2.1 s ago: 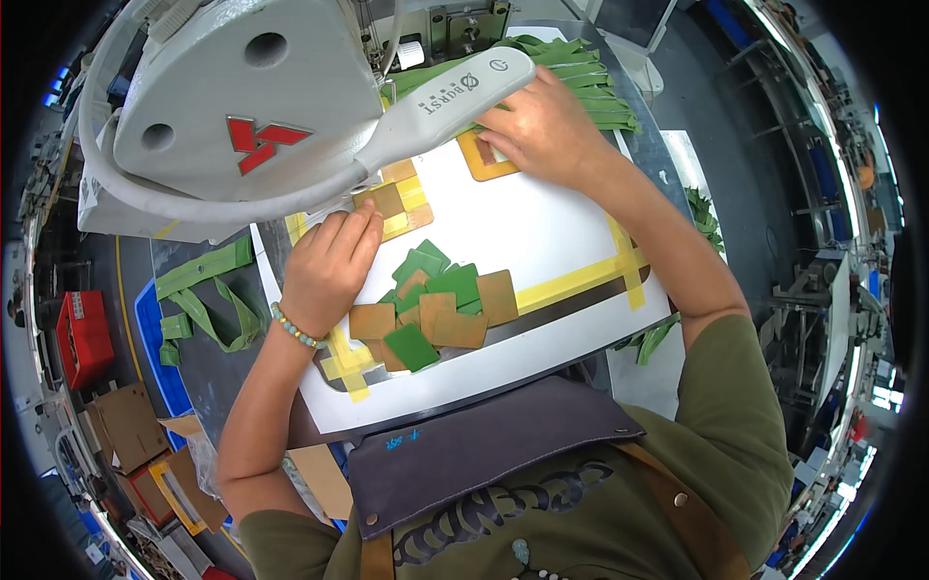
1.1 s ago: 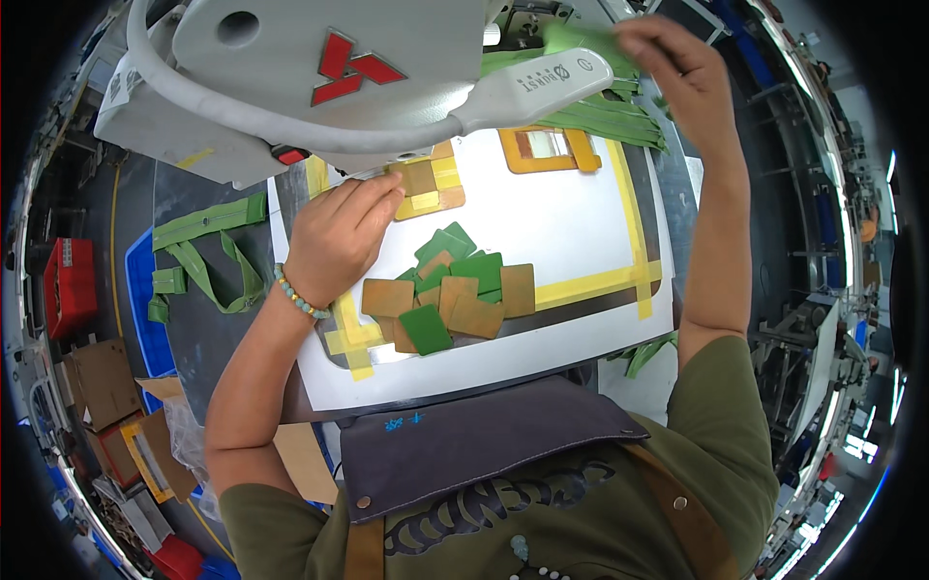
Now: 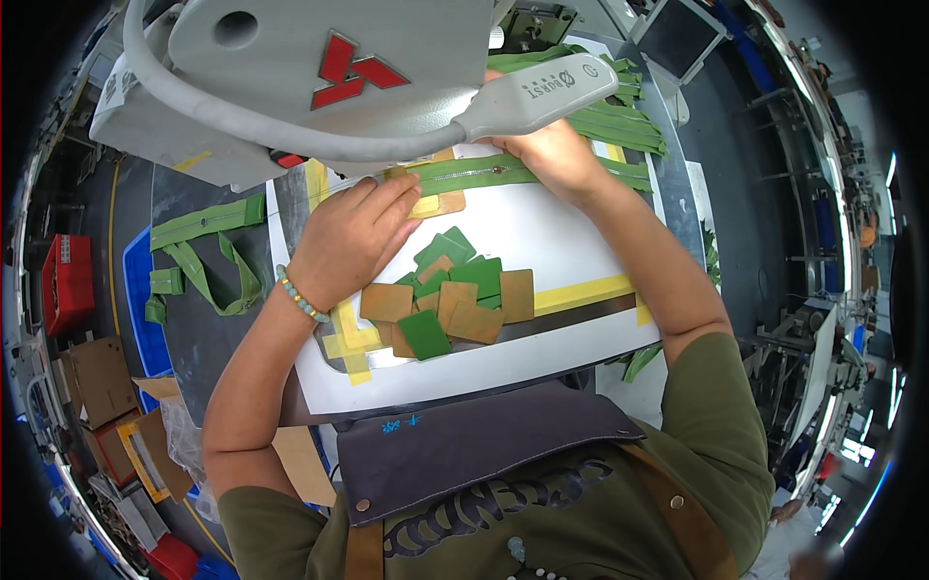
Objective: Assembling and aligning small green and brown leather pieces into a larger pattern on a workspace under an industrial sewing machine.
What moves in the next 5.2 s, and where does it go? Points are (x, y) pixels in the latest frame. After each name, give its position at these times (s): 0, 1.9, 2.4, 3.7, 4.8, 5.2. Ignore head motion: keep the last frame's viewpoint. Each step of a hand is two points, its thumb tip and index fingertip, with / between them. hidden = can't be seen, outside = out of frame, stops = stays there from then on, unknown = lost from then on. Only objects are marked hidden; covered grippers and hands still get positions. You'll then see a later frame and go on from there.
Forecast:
green zipper strip: (508, 171) (555, 165) (575, 163) (582, 162) (586, 158) (586, 150)
green and brown leather piece: (405, 181) (422, 183) (421, 182) (425, 183) (421, 177) (425, 175)
yellow hinged jig flap: (441, 155) (451, 187) stops
left hand: (410, 226)/(414, 194) (400, 238)/(415, 191) (400, 233)/(415, 196) (390, 230)/(407, 200) (389, 228)/(413, 200) (381, 219)/(408, 190)
right hand: (473, 115)/(459, 99) (462, 203)/(436, 194) (484, 189)/(455, 186) (475, 198)/(448, 195) (488, 209)/(465, 192) (488, 203)/(459, 185)

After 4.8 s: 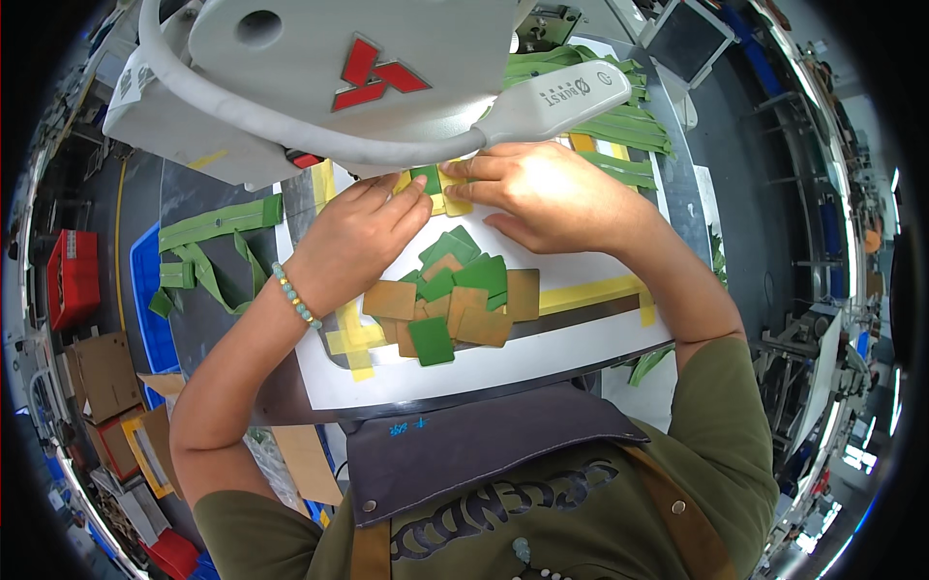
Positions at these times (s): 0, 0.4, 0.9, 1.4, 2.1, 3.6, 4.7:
green zipper strip: (588, 162) (588, 154) (585, 142) (547, 146) (398, 315) hidden hidden
pile of green and brown leather pieces: (451, 294) (451, 294) (451, 294) (451, 294) (451, 294) (451, 294) (458, 275)
left hand: (394, 230)/(417, 202) (386, 221)/(412, 192) (366, 202)/(384, 187) (362, 188)/(357, 171) (430, 265)/(445, 217) (127, 241)/(128, 239) (442, 318)/(406, 204)
right hand: (491, 212)/(468, 195) (491, 207)/(463, 188) (489, 190)/(472, 172) (492, 158)/(493, 140) (445, 366)/(452, 343) outside (516, 272)/(508, 225)

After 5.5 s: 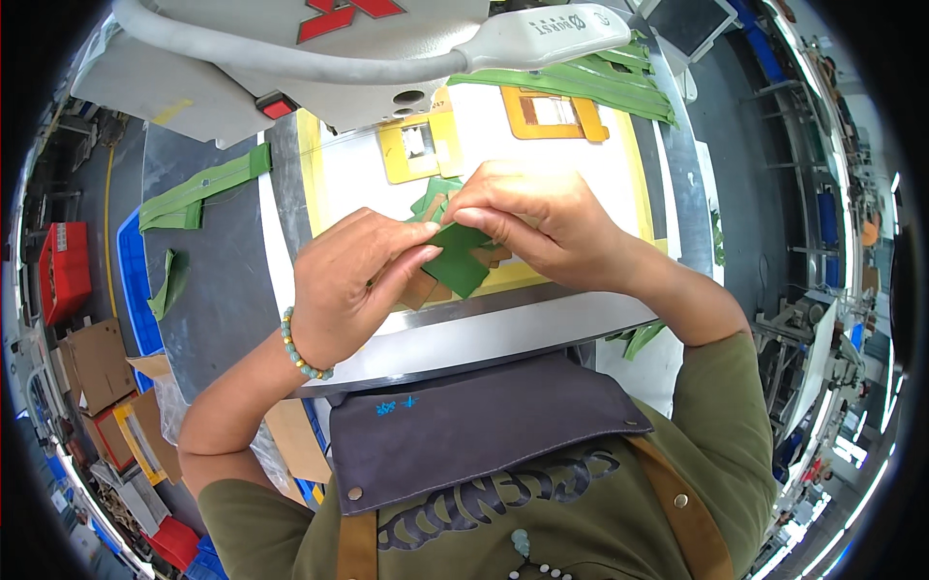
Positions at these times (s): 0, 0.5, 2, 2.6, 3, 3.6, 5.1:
green and brown leather piece: (443, 232) (358, 194) (399, 140) (407, 141) (406, 138) (402, 141) (410, 140)
yellow hinged jig flap: (447, 144) (447, 119) hidden hidden hidden hidden (439, 109)
left hand: (426, 272)/(427, 232) (332, 217)/(331, 197) (380, 175)/(404, 149) (390, 180)/(404, 162) (383, 183)/(402, 157) (378, 170)/(403, 140) (378, 171)/(389, 153)
right hand: (466, 216)/(457, 210) (471, 150)/(491, 147) (451, 178)/(433, 156) (448, 177)/(433, 154) (460, 166)/(432, 141) (438, 180)/(420, 158) (537, 74)/(540, 60)

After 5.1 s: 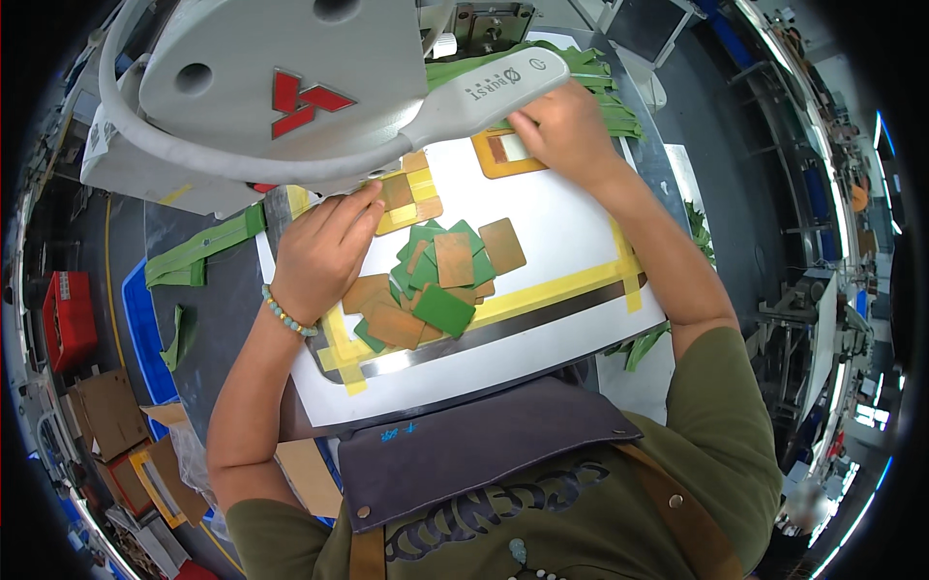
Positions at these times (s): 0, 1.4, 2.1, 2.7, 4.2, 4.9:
green zipper strip: hidden (489, 168) (491, 168) (487, 171) (525, 159) (528, 158)
yellow hinged jig flap: (414, 161) (414, 161) (414, 161) (414, 161) (427, 196) (427, 197)
left hand: (366, 224)/(374, 206) (396, 235)/(395, 202) (394, 235)/(392, 198) (395, 237)/(394, 201) (395, 235)/(399, 196) (389, 236)/(393, 203)
right hand: (504, 113)/(505, 98) (551, 138)/(552, 122) (479, 178)/(470, 165) (466, 194)/(454, 169) (446, 231)/(414, 205) (441, 238)/(406, 205)

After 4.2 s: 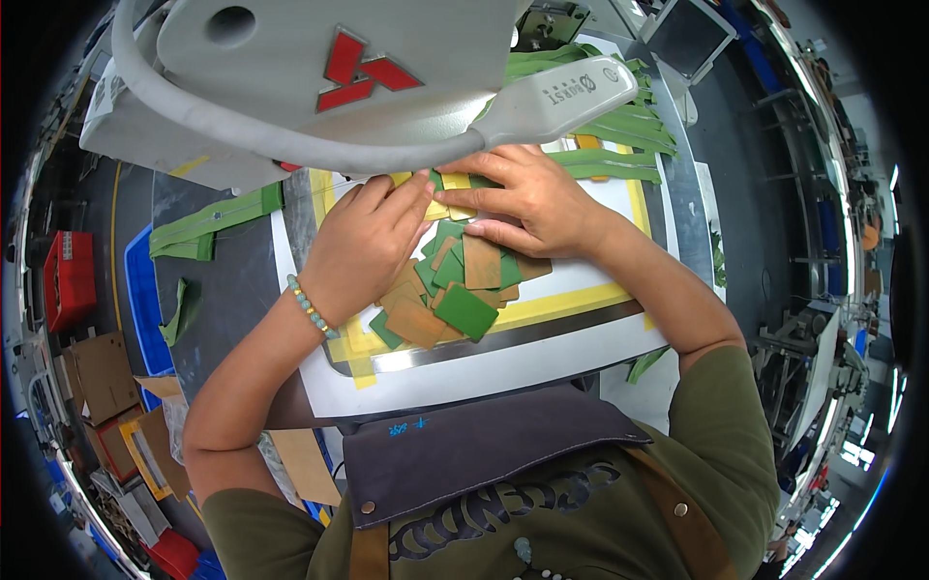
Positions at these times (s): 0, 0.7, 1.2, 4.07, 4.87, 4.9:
green zipper strip: (559, 164) (561, 164) (562, 162) (587, 151) stops
yellow hinged jig flap: (457, 191) (457, 192) (457, 192) (458, 172) stops
left hand: (418, 228)/(427, 188) (412, 228)/(420, 195) (394, 235)/(415, 198) (341, 199)/(340, 177) (372, 195)/(371, 178) (373, 195)/(373, 178)
right hand: (473, 229)/(443, 200) (467, 236)/(435, 198) (465, 233)/(440, 196) (475, 190)/(464, 160) (474, 172)/(474, 148) (475, 171)/(475, 147)

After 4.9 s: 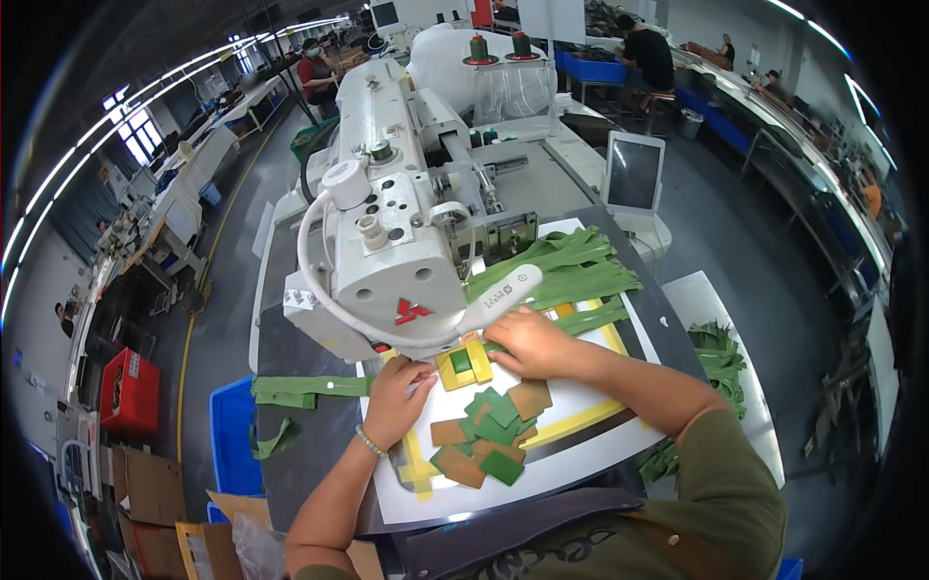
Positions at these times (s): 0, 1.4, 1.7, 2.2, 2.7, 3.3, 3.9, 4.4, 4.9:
green zipper strip: (569, 325) (569, 325) (559, 338) (469, 437) (437, 448) (428, 459) (390, 442) (337, 408) (236, 441)
green and brown leather piece: (460, 361) (460, 361) (464, 364) (452, 386) (451, 396) (452, 405) (411, 382) (374, 364) hidden
green and brown leather piece: (460, 361) (460, 361) (464, 364) (452, 386) (451, 396) (452, 405) (411, 382) (374, 364) hidden
left hand: (430, 382)/(429, 371) (432, 384)/(430, 370) (436, 385)/(434, 371) (454, 414)/(453, 384) (446, 406)/(453, 388) (433, 423)/(456, 397) (367, 396)/(407, 379) (310, 373)/(334, 351) (192, 416)/(192, 410)
right hand: (493, 359)/(491, 343) (494, 357)/(493, 342) (494, 357)/(498, 353) (484, 452)/(468, 439) (469, 389)/(460, 378) (480, 395)/(462, 375) (475, 389)/(467, 368) (477, 364)/(471, 338) (460, 402)/(447, 388)

